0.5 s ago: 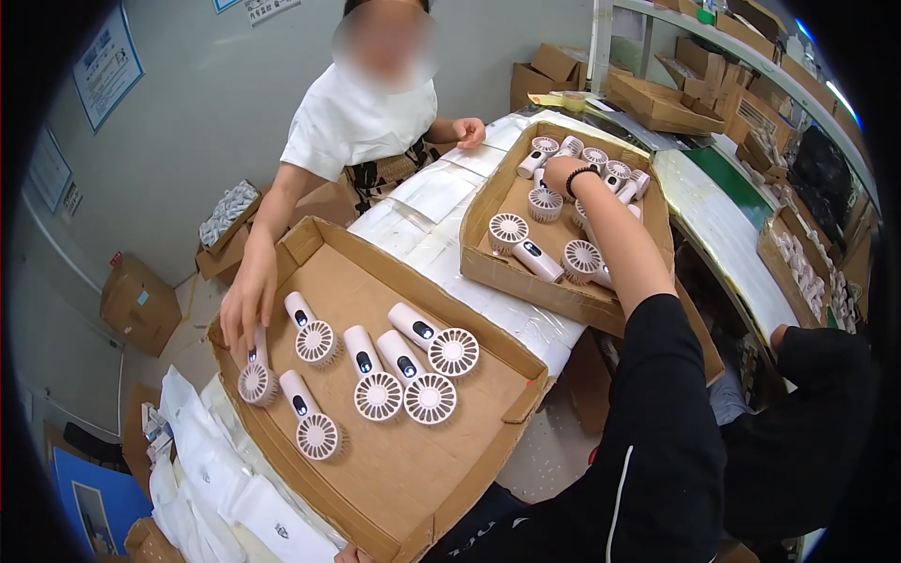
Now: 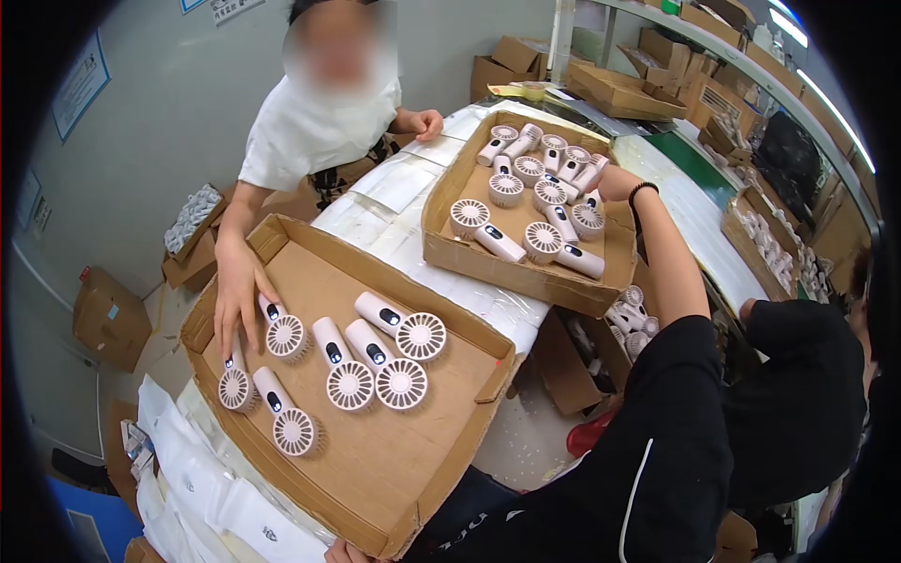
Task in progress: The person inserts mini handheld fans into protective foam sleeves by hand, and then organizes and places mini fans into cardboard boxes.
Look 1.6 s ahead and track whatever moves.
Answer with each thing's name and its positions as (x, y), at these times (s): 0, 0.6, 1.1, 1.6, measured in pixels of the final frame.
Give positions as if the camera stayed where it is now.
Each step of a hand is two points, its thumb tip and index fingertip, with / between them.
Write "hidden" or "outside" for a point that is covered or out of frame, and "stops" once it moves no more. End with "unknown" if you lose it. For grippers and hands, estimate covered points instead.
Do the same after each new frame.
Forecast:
pale pink mini handheld fan: (586, 177) (582, 179) (568, 167) (568, 167)
left hand: (387, 544)/(354, 531) (386, 545)/(352, 532) (358, 544)/(354, 539) (353, 549)/(354, 545)
right hand: (602, 192)/(585, 192) (590, 179)/(588, 177) (573, 172)/(579, 168) (575, 168)/(575, 167)

